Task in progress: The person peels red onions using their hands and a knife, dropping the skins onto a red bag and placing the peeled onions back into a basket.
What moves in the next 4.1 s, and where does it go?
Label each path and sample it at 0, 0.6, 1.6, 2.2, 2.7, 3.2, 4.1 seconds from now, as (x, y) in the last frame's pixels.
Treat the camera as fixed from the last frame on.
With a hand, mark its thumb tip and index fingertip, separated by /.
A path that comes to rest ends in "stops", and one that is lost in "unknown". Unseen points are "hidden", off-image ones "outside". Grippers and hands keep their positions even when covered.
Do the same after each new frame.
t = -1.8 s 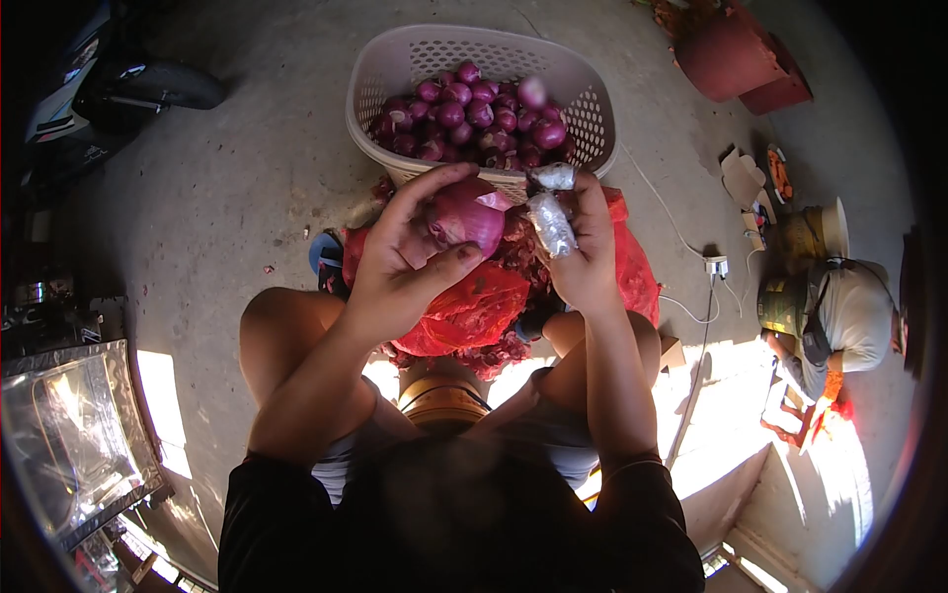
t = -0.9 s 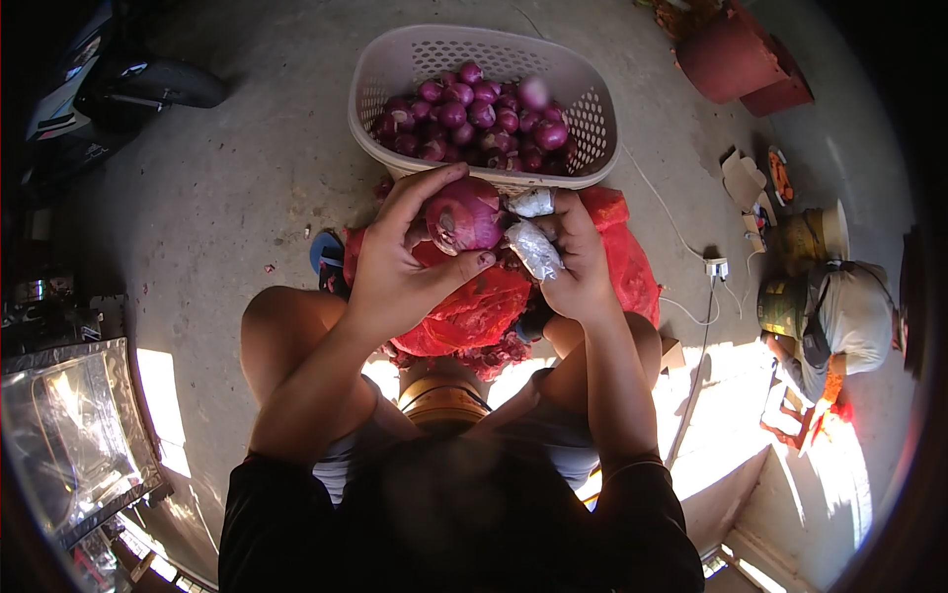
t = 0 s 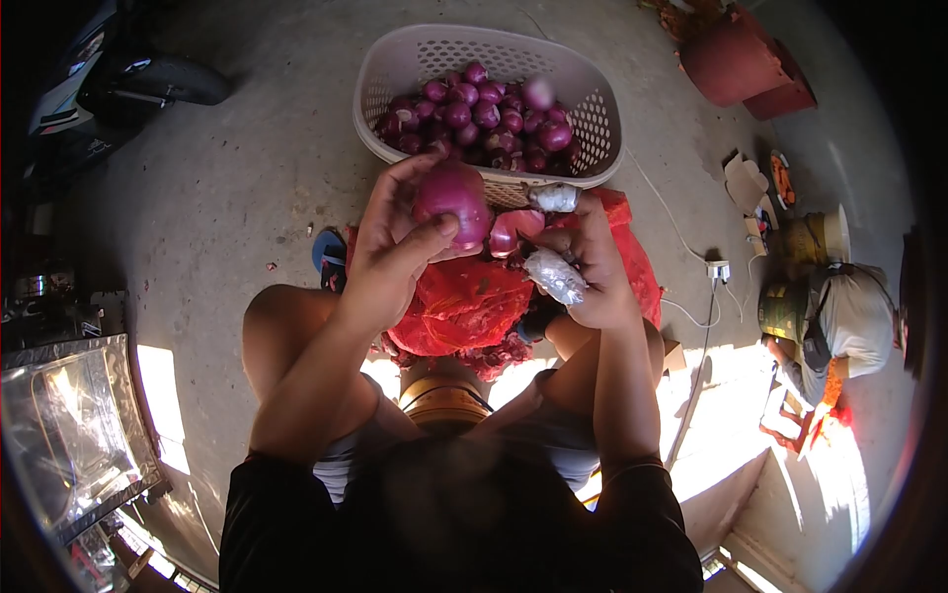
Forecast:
purple-red onion: (450, 205) (477, 229) (475, 223) (529, 228) (584, 219) stops
blue-handled knife: hidden hidden hidden (536, 315) (574, 303) stops
left hand: (447, 217)/(437, 159) (465, 234)/(472, 185) (481, 249)/(470, 175) (521, 285)/(523, 191) unknown
right hand: (527, 267)/(537, 209) (508, 272)/(527, 214) (507, 260)/(528, 200) (565, 235)/(564, 174) (631, 221)/(597, 177) unknown

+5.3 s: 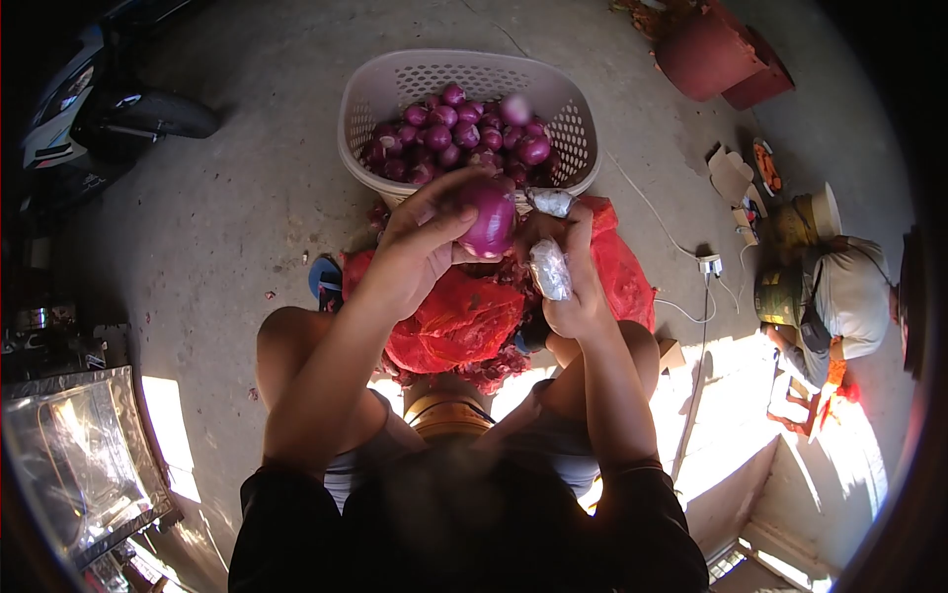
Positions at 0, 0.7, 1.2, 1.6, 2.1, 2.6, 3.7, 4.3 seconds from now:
purple-red onion: (483, 216) (483, 219) (480, 219) (478, 226) (479, 230) (479, 231) (433, 204) (458, 227)
left hand: (466, 204)/(486, 171) (481, 219)/(481, 173) (450, 192)/(472, 178) (443, 192)/(476, 181) (442, 194)/(480, 188) (443, 195)/(481, 188) (394, 170)/(454, 169) (423, 176)/(476, 192)
right hand: (527, 253)/(544, 202) (512, 244)/(556, 177) (527, 254)/(550, 200) (512, 262)/(532, 208) (511, 261)/(527, 211) (519, 253)/(537, 216) (511, 254)/(527, 203) (488, 286)/(505, 230)

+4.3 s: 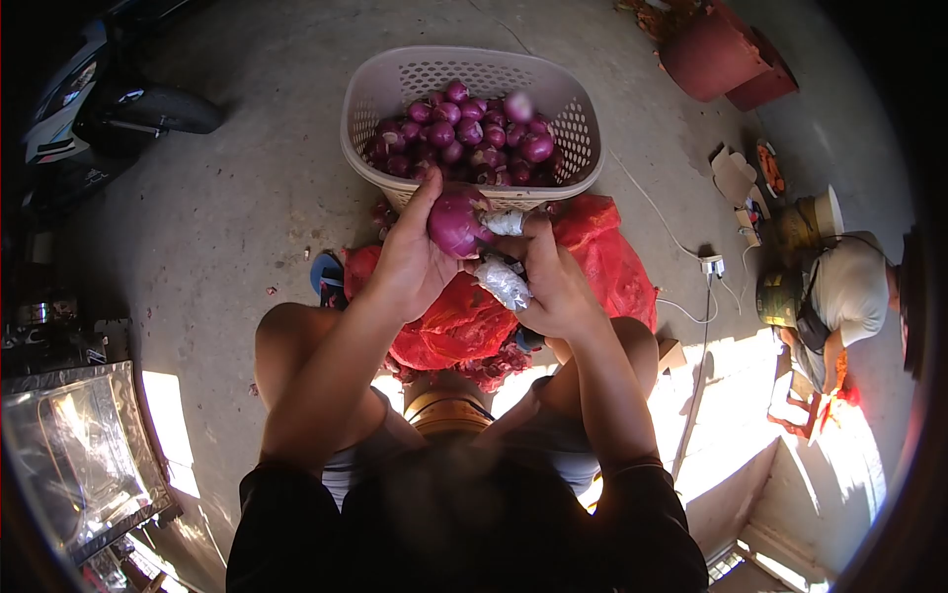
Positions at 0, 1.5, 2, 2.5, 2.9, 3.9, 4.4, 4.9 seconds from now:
right hand: (490, 281)/(507, 225) (489, 276)/(497, 229) (491, 275)/(501, 225) (486, 272)/(495, 230) (494, 260)/(509, 218) (496, 258)/(503, 219) (487, 268)/(497, 217) (491, 259)/(494, 220)

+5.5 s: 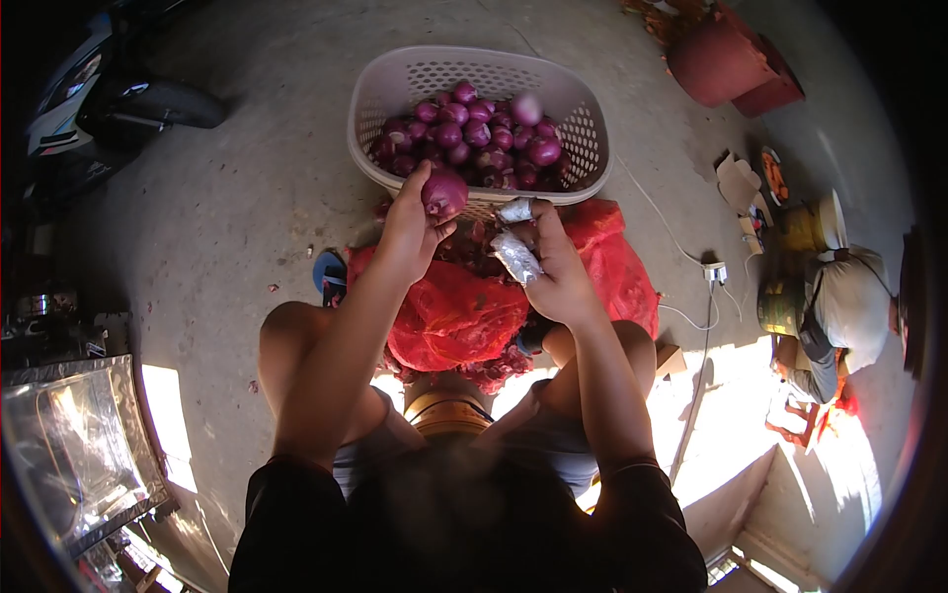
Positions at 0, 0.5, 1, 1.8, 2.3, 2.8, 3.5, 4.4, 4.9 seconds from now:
purple-red onion: (443, 194) (400, 105) stops
blue-handled knife: hidden hidden hidden hidden (435, 337) hidden hidden (468, 310) hidden
red mesh bag: (453, 314) (453, 314) (438, 297) (406, 290) (375, 286) (375, 286) (377, 286) (389, 302) (437, 306)
left hand: (423, 165)/(443, 174) (414, 159)/(407, 154) (493, 357)/(483, 355) (431, 295)/(430, 291) (414, 304)/(411, 302) (403, 321)/(400, 319) (398, 329)/(394, 325) (404, 314)/(402, 307) (430, 277)/(448, 258)
right hand: (502, 255)/(510, 213) (497, 261)/(501, 219) (500, 261)/(507, 230) (438, 279)/(449, 253) (387, 330)/(377, 318) (372, 359)/(367, 341) (368, 364)/(363, 346) (418, 281)/(417, 267) (498, 264)/(507, 239)

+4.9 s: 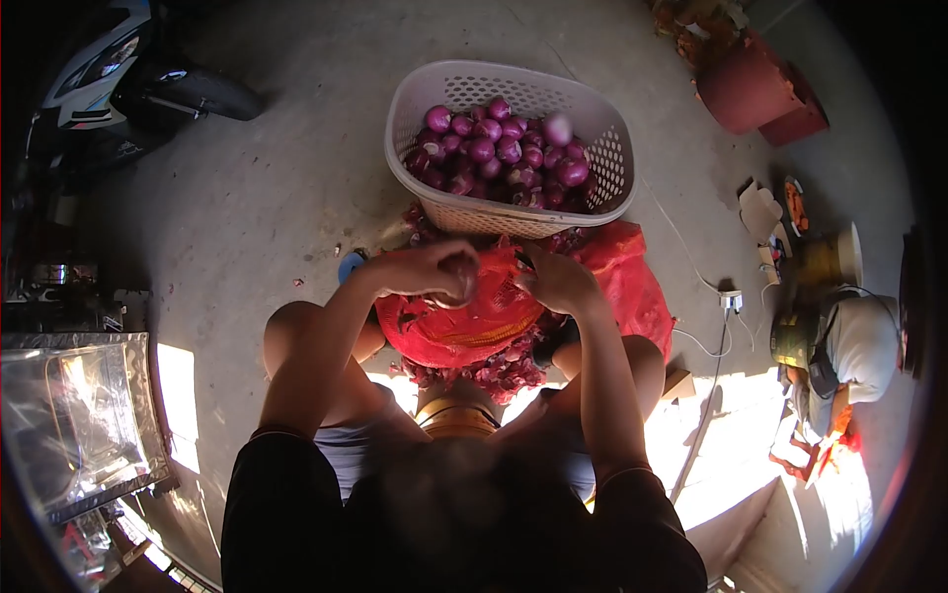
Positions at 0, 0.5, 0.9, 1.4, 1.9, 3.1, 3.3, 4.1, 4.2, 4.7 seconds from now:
dull red onion: (456, 277) (490, 235) (513, 238) (511, 242) (483, 236) (477, 214) (475, 206) stops
blue-handled knife: hidden hidden hidden (530, 234) (530, 228) (514, 215) (506, 204) (505, 216) (501, 229) (494, 209)
left hand: (459, 287)/(476, 271) (473, 212)/(499, 221) (492, 235)/(505, 244) (492, 223)/(499, 214) (488, 227)/(496, 210) (464, 204)/(488, 191) (462, 191)/(486, 176) (488, 213)/(486, 179) (483, 208)/(481, 175) (465, 202)/(476, 174)
right hand: (522, 279)/(532, 256) (496, 266)/(519, 210) (503, 262)/(523, 206) (497, 270)/(530, 212) (511, 248)/(526, 214) (497, 238)/(519, 203) (497, 232)/(522, 194) (496, 245)/(517, 197) (495, 249)/(519, 200) (494, 239)/(508, 193)

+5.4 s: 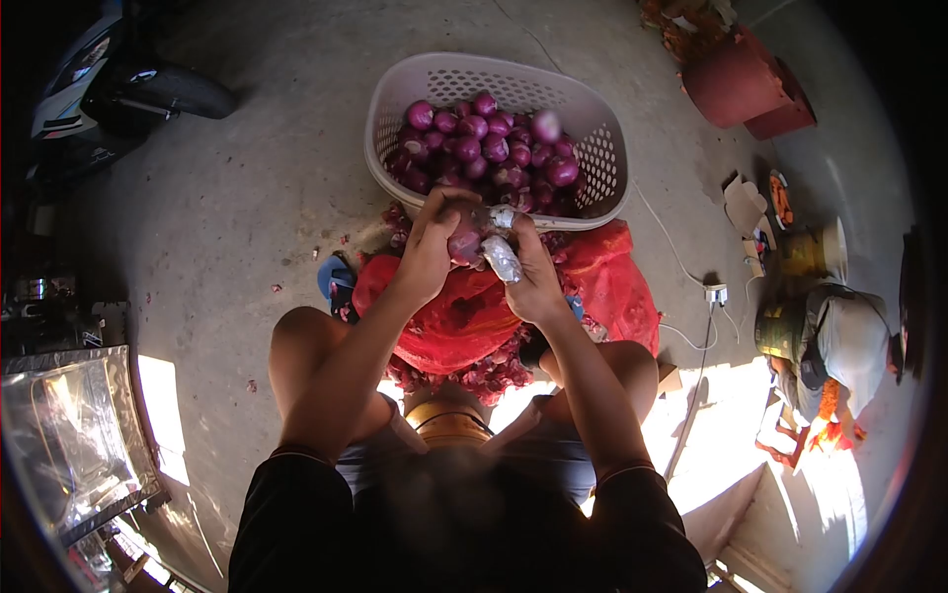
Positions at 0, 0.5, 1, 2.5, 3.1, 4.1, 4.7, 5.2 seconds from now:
dull red onion: (465, 231) (468, 222) (453, 222) (466, 251) (480, 268) (446, 239) (457, 240) (450, 252)
blue-handled knife: (486, 219) (494, 221) (545, 268) (540, 253) (542, 251) hidden (481, 254) (470, 259)
left hand: (453, 210)/(476, 199) (459, 191)/(489, 201) (419, 196)/(478, 184) (479, 252)/(478, 221) (480, 243)/(489, 233) (422, 212)/(447, 208) (423, 208)/(469, 211) (430, 210)/(469, 223)
right hand: (484, 255)/(490, 221) (494, 253)/(503, 215) (561, 219)/(555, 197) (522, 275)/(530, 230) (513, 265)/(517, 231) (527, 267)/(537, 247) (492, 281)/(495, 232) (485, 286)/(480, 247)

